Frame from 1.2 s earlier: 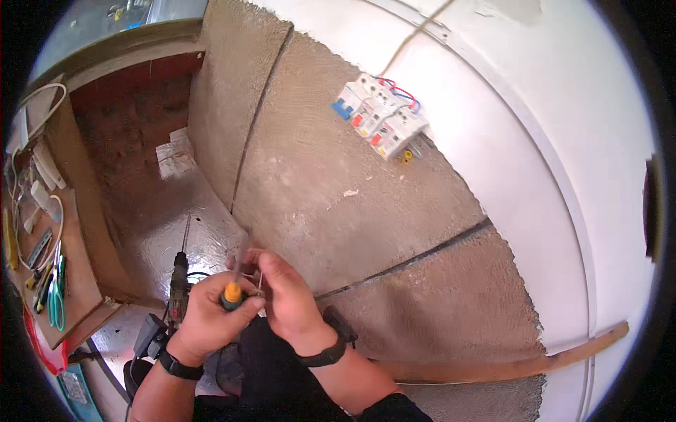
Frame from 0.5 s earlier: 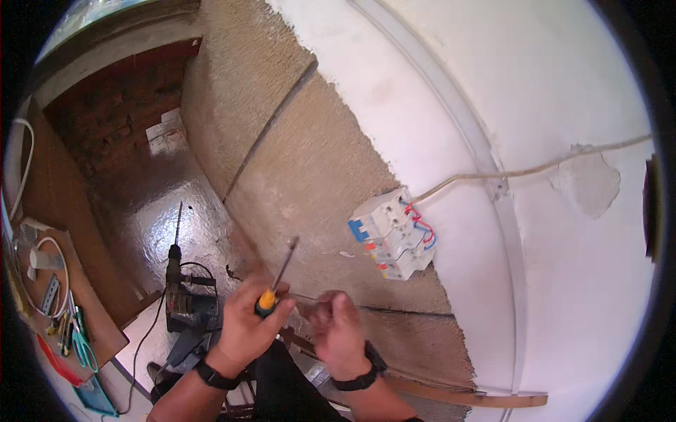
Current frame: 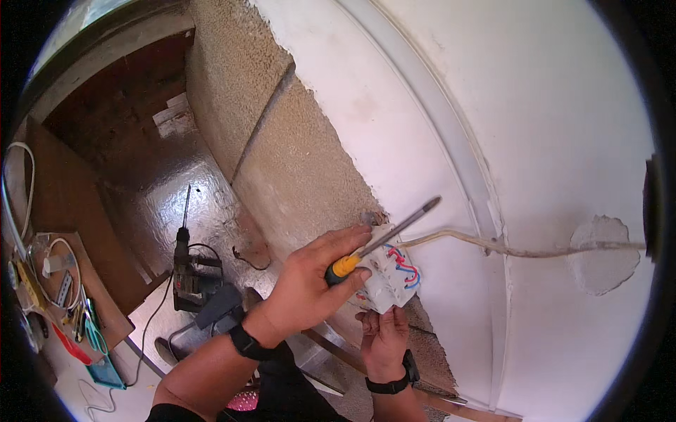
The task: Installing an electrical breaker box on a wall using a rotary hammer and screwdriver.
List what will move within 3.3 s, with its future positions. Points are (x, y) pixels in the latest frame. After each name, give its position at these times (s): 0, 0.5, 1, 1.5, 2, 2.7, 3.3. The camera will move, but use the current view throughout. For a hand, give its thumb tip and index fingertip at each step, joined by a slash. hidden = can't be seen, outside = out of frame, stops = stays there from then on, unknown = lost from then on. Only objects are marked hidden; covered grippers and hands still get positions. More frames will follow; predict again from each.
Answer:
screwdriver with yellow and dark green handle: (368, 249) (368, 246) (252, 278) (218, 334) (195, 359) (241, 352) (217, 343)
left hand: (363, 272)/(364, 236) (360, 275)/(362, 237) (283, 302)/(277, 271) (246, 356)/(241, 338) (215, 387)/(204, 373) (241, 384)/(226, 365) (207, 372)/(205, 361)
right hand: (388, 303)/(381, 297) (358, 315)/(350, 314) (313, 342)/(303, 335) (283, 369)/(280, 346) (235, 370)/(226, 357) (239, 343)/(228, 348) (215, 342)/(208, 343)

